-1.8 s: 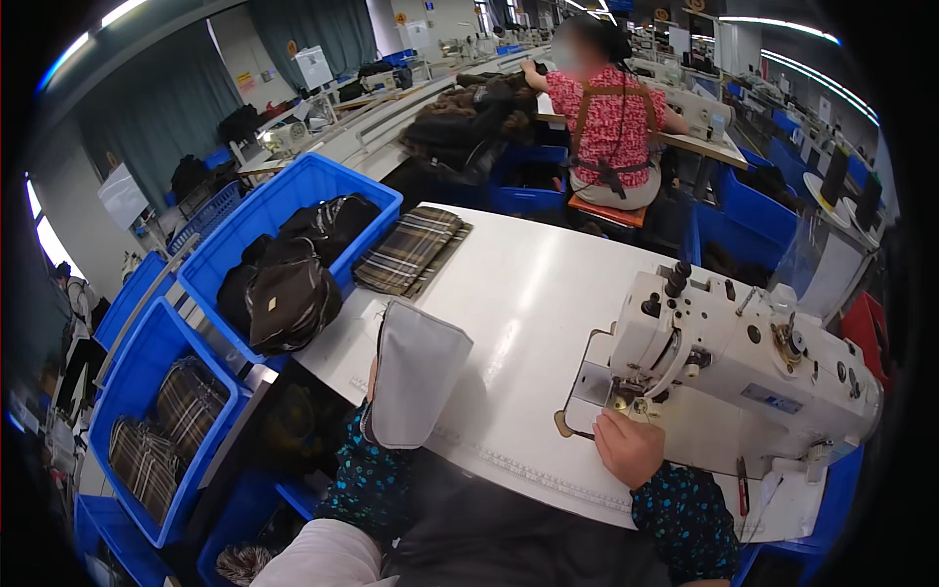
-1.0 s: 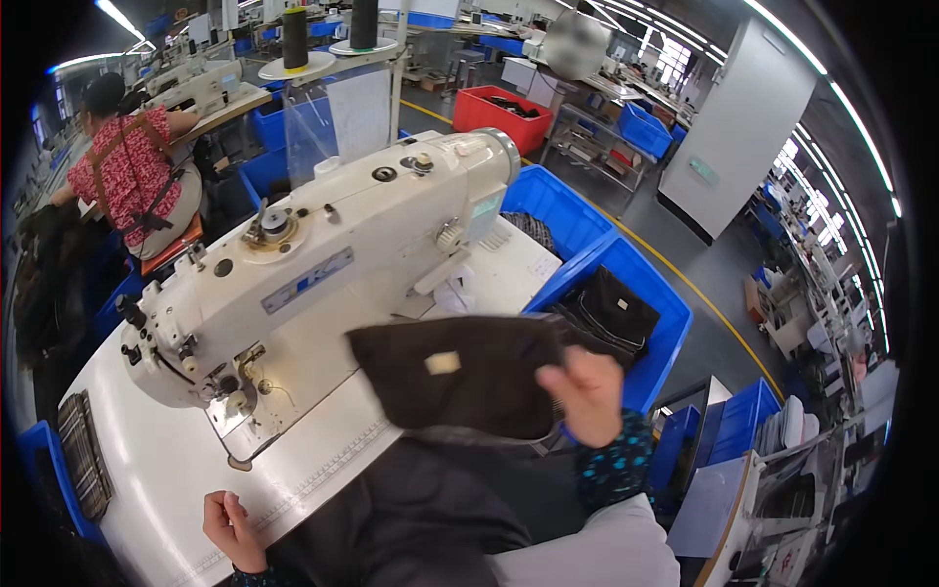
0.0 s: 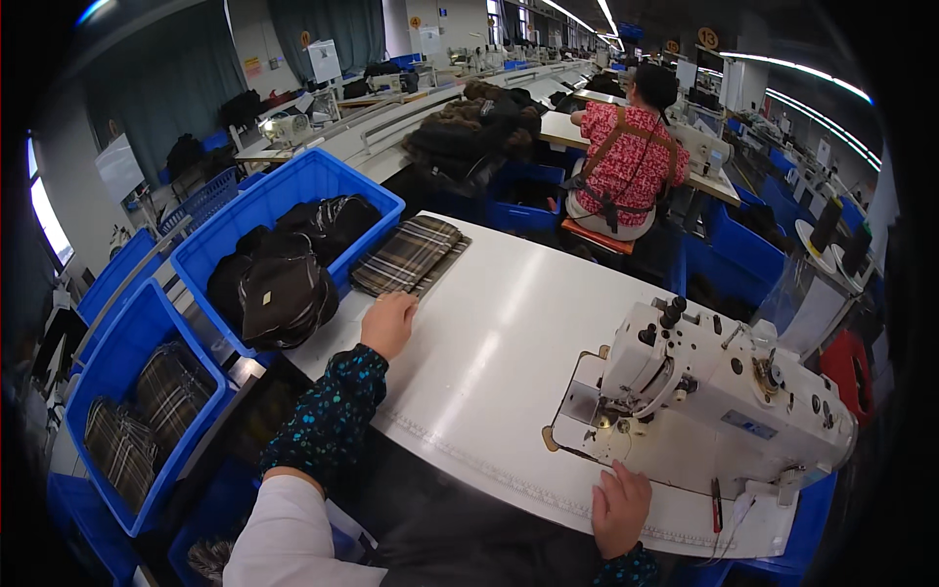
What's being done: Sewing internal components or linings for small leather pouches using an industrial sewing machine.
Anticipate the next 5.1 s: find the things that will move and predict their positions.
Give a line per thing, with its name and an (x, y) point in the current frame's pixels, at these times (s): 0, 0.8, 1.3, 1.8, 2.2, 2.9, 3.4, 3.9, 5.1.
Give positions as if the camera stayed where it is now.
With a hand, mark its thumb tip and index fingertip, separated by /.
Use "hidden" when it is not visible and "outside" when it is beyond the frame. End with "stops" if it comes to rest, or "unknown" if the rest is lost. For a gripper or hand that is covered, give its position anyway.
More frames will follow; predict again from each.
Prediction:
plaid fabric panel: (403, 255) (481, 385) (513, 406) (530, 402) (538, 404) (538, 404) (538, 404) (526, 443) (524, 452)
dark brown zippered pouch piece: (282, 298) (282, 298) (287, 292) (304, 311) (448, 528) (473, 561) (473, 447) (496, 361) (505, 363)
left hand: (419, 311)/(417, 306) (520, 395)/(511, 411) (331, 294)/(314, 286) (240, 334)/(254, 343) (397, 469)/(406, 487) (412, 539)/(425, 536) (356, 416)/(372, 393) (573, 388)/(565, 363) (572, 391)/(583, 380)
right hand: (600, 494)/(610, 479) (539, 492)/(558, 460) (531, 479)/(552, 446) (551, 471)/(563, 441) (526, 530)/(529, 533) (530, 582)/(544, 571) (550, 565)/(561, 552) (562, 458)/(556, 445) (567, 460)/(564, 445)

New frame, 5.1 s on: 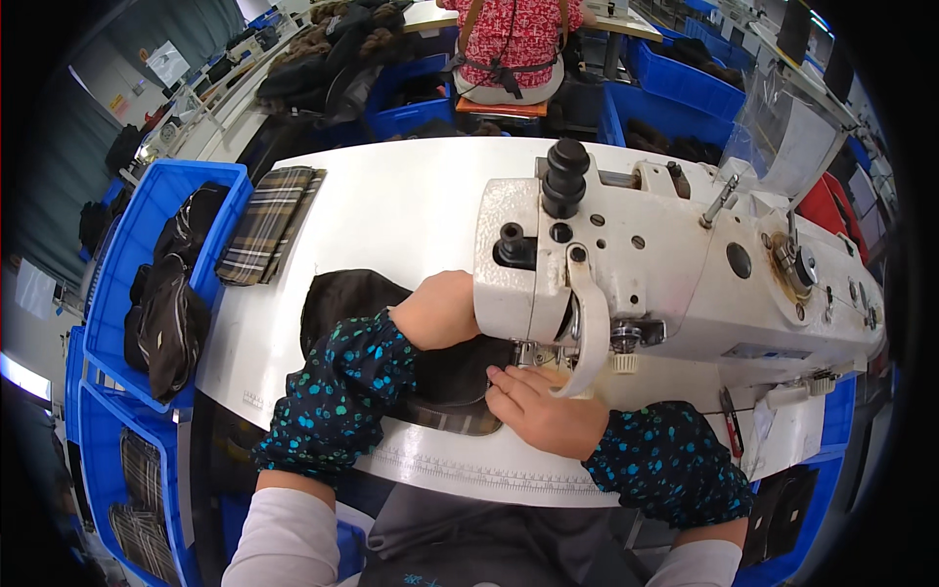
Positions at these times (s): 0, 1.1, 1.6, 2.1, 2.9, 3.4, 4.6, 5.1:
plaid fabric panel: (448, 420) (401, 308) (400, 307) hidden hidden hidden hidden hidden
dark brown zippered pouch piece: (384, 316) (375, 336) (374, 335) (375, 326) (382, 321) (390, 296) (403, 322) (403, 317)
left hand: (492, 315)/(504, 297) (505, 357)/(502, 324) (506, 353)/(506, 318) (494, 324)/(505, 306) (495, 313)/(511, 297) (490, 299)/(506, 276) (489, 400)/(515, 382) (493, 393)/(514, 385)
right hand: (511, 411)/(500, 394) (508, 440)/(505, 422) (508, 428)/(515, 424) (500, 425)/(515, 430) (508, 419)/(515, 418) (516, 407)/(517, 392) (524, 421)/(519, 403) (523, 415)/(519, 397)

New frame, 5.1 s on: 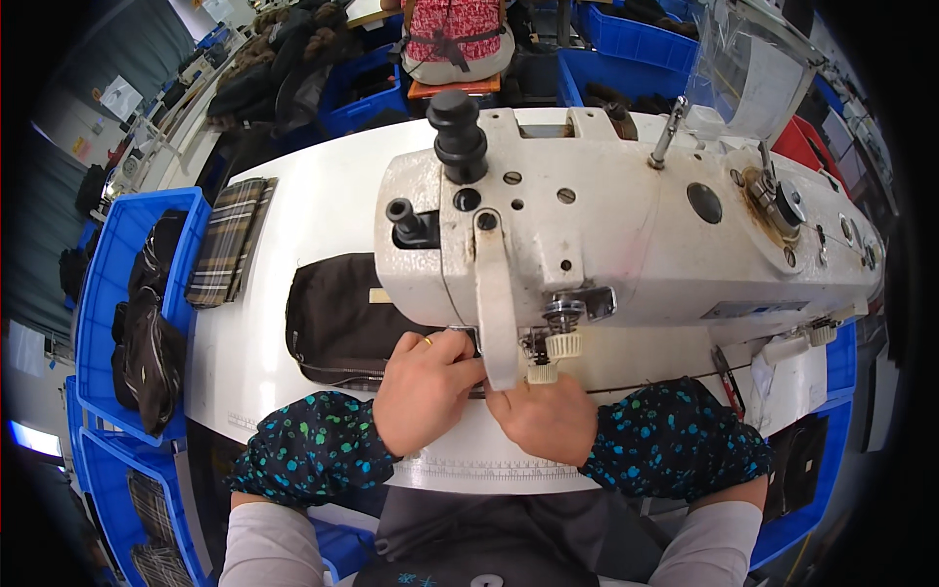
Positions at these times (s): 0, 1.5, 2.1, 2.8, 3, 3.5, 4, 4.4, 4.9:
dark brown zippered pouch piece: (364, 316) (359, 313) (353, 342) (398, 433) (396, 431) (407, 439) (410, 444) (414, 450) (427, 444)
left hand: (467, 381)/(487, 371) (466, 369)/(490, 342) (468, 371)/(476, 349) (452, 361)/(470, 339) (457, 358)/(477, 344) (456, 357)/(481, 340) (448, 365)/(470, 349) (455, 380)/(475, 364) (457, 366)/(463, 355)
right hand: (502, 401)/(496, 382) (499, 377)/(488, 362) (513, 356)/(500, 351) (512, 391)/(504, 374) (489, 382)/(481, 369) (504, 384)/(489, 368) (500, 394)/(508, 388) (481, 450)/(494, 408) (490, 442)/(507, 405)

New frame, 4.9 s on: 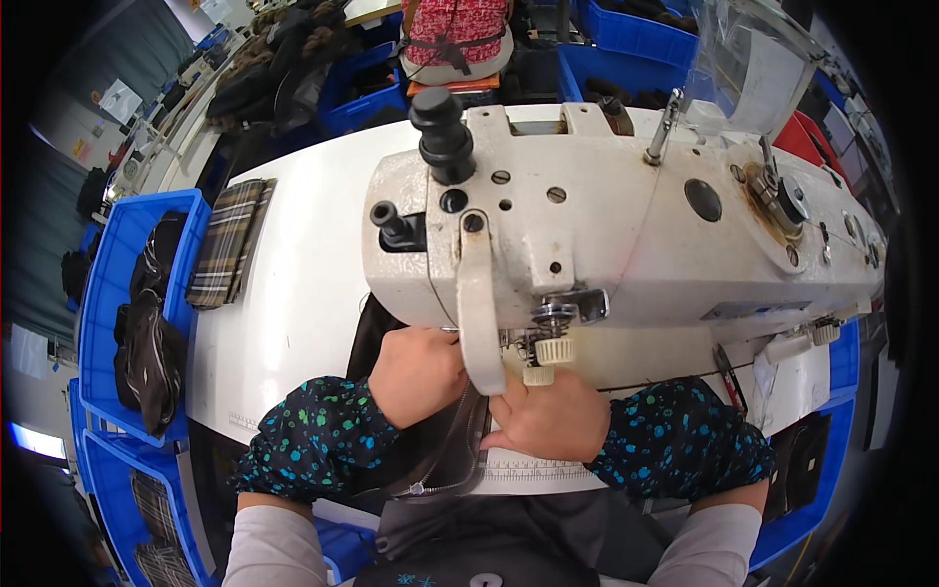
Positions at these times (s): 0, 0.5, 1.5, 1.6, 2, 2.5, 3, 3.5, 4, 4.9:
plaid fabric panel: hidden hidden hidden hidden (446, 403) (447, 380) (448, 357) (446, 355) hidden hidden
dark brown zippered pouch piece: (427, 443) (399, 361) (421, 412) (420, 412) (386, 343) (382, 338) (378, 324) (388, 346) (379, 322) (372, 301)
left hand: (457, 365)/(463, 354) (457, 426)/(485, 409) (464, 363)/(469, 351) (462, 368)/(470, 347) (352, 254)/(345, 246) (486, 442)/(509, 392) (453, 423)/(476, 406) (456, 433)/(488, 414) (469, 396)/(487, 373) (451, 375)/(466, 351)
right hand: (490, 442)/(507, 404) (496, 479)/(489, 448) (504, 417)/(504, 397) (502, 408)/(497, 388) (497, 433)/(497, 425) (508, 424)/(501, 407) (516, 435)/(515, 425) (507, 465)/(495, 433) (506, 420)/(501, 399) (507, 389)/(489, 363)

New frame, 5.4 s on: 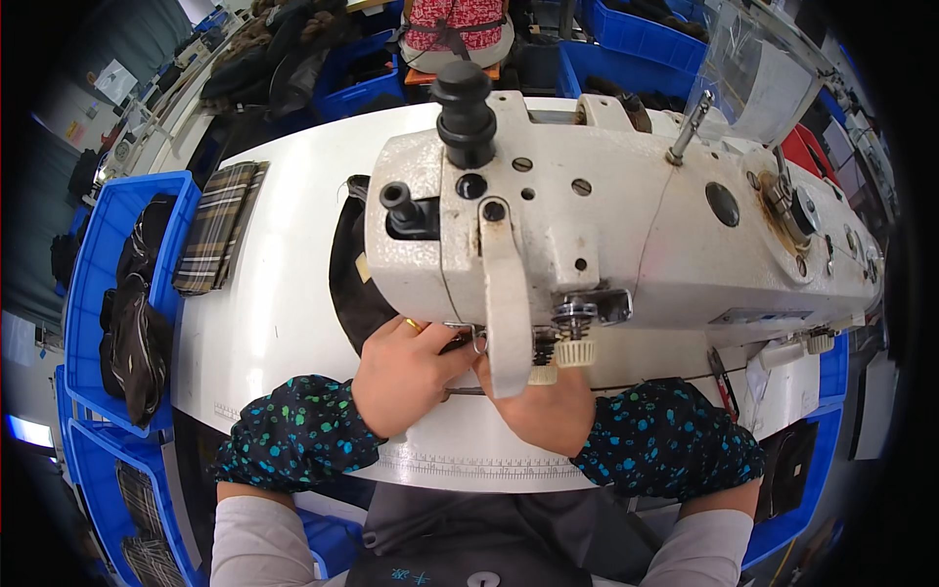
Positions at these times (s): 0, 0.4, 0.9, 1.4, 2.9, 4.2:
plaid fabric panel: hidden hidden (342, 262) (346, 272) (335, 291) (331, 276)
dark brown zippered pouch piece: (359, 286) (357, 291) (346, 324) (343, 335) (351, 350) (347, 334)
left hand: (452, 366)/(474, 347) (445, 367)/(471, 346) (457, 371)/(474, 342) (453, 373)/(473, 343) (452, 402)/(478, 356) (464, 376)/(466, 358)
right hand: (497, 387)/(481, 360) (495, 375)/(483, 355) (492, 363)/(492, 356) (489, 379)/(485, 374) (482, 423)/(488, 408) (499, 396)/(489, 376)

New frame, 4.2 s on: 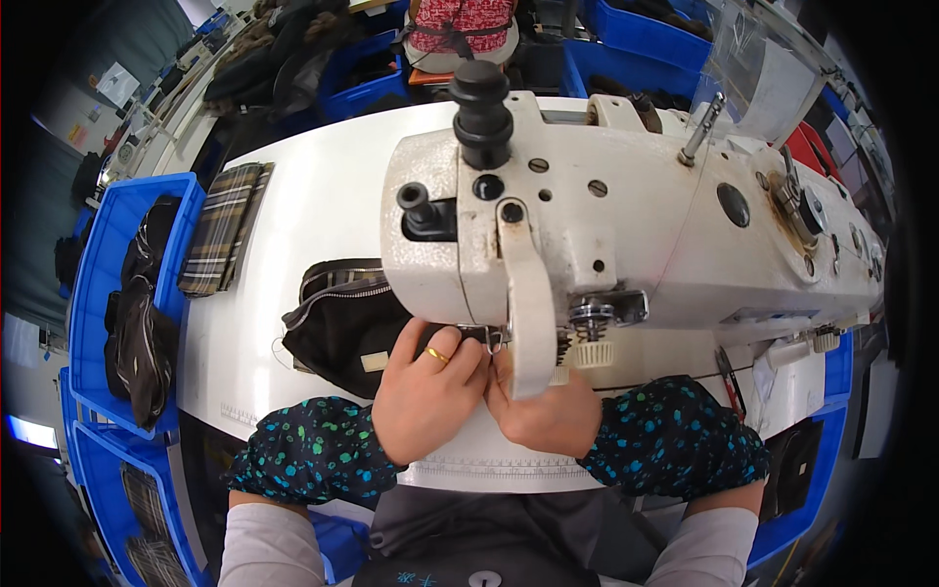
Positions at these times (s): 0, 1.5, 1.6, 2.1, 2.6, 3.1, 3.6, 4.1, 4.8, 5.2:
plaid fabric panel: (340, 277) (326, 273) (326, 273) (330, 282) (329, 346) (328, 344) (328, 339) (384, 439) (405, 470) (427, 484)
dark brown zippered pouch piece: (357, 335) (345, 325) (345, 326) (354, 327) (351, 304) (357, 299) (359, 292) (379, 319) (386, 334) (400, 347)
left hand: (474, 376)/(476, 358) (477, 374)/(483, 368) (477, 372)/(484, 369) (458, 383)/(479, 365) (460, 351)/(471, 336) (459, 354)/(476, 336) (463, 345)/(481, 329) (450, 365)/(463, 342) (457, 375)/(478, 337) (470, 393)/(473, 368)
right hand: (508, 397)/(499, 377) (499, 423)/(501, 404) (501, 423)/(500, 404) (502, 413)/(496, 393) (505, 394)/(491, 360) (511, 391)/(500, 369) (512, 391)/(500, 366) (493, 398)/(479, 370) (477, 456)/(469, 393) (477, 469)/(493, 419)

